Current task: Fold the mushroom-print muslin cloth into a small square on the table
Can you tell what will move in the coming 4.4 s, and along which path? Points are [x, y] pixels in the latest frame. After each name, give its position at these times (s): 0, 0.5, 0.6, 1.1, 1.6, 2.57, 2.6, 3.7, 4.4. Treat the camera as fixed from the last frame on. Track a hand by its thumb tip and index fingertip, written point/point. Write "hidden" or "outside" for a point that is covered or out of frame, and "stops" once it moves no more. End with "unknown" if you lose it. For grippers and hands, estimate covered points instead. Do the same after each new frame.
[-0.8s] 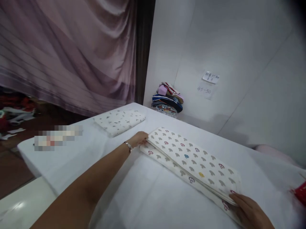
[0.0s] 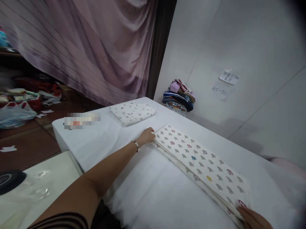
mushroom-print muslin cloth: [198, 163] [198, 162] [198, 162] [197, 158] [195, 158] [195, 159] [195, 158] [191, 153] [196, 159]
left hand: [154, 138]/[154, 133] [152, 138]/[153, 135] [152, 138]/[154, 135] [175, 157]/[176, 158] [175, 154]/[177, 156] [176, 161]/[181, 162] [177, 162]/[183, 163] [213, 193]/[218, 194] [177, 157]/[178, 149]

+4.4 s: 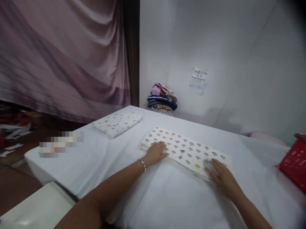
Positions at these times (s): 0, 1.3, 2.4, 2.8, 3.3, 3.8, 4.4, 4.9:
left hand: [167, 154]/[167, 147] [141, 145]/[140, 146] [143, 141]/[140, 144] [141, 144]/[139, 146] [143, 144]/[141, 144] [148, 142]/[148, 140] [160, 150]/[161, 152] [166, 154]/[166, 156]
right hand: [211, 172]/[210, 164] [210, 174]/[208, 164] [209, 174]/[208, 165] [209, 174]/[208, 165] [208, 172]/[208, 163] [206, 170]/[206, 162] [182, 160]/[179, 159] [182, 161]/[179, 159]

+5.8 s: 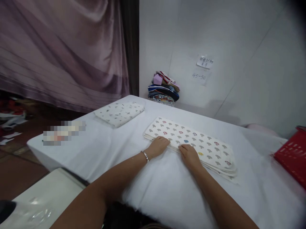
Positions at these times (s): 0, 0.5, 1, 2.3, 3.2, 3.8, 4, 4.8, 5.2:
left hand: [166, 145]/[168, 145] [154, 138]/[158, 139] [152, 138]/[155, 137] [149, 137]/[153, 137] [148, 135]/[151, 133] [148, 136]/[151, 137] unknown
right hand: [181, 150]/[177, 147] [177, 147]/[174, 144] [169, 142]/[167, 142] [166, 142]/[163, 139] [165, 142]/[162, 140] stops

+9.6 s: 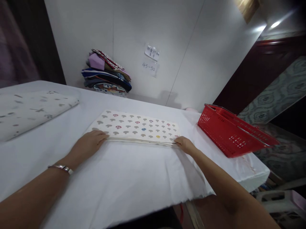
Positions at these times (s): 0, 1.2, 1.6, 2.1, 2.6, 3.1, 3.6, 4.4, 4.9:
right hand: [176, 143]/[174, 144] [166, 141]/[165, 144] [166, 140]/[164, 141] [162, 141]/[159, 142] [160, 141]/[156, 141] [161, 143]/[157, 143] [164, 145]/[160, 143] [171, 143]/[167, 143] [166, 140]/[163, 140]

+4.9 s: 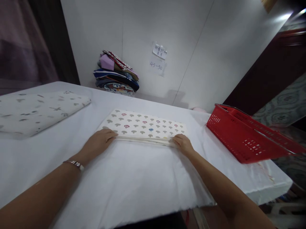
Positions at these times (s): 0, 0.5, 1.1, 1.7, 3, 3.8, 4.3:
left hand: [115, 137]/[118, 136] [116, 137]/[118, 136] [151, 142]/[153, 140] [161, 139]/[162, 141] [161, 142]/[162, 143] stops

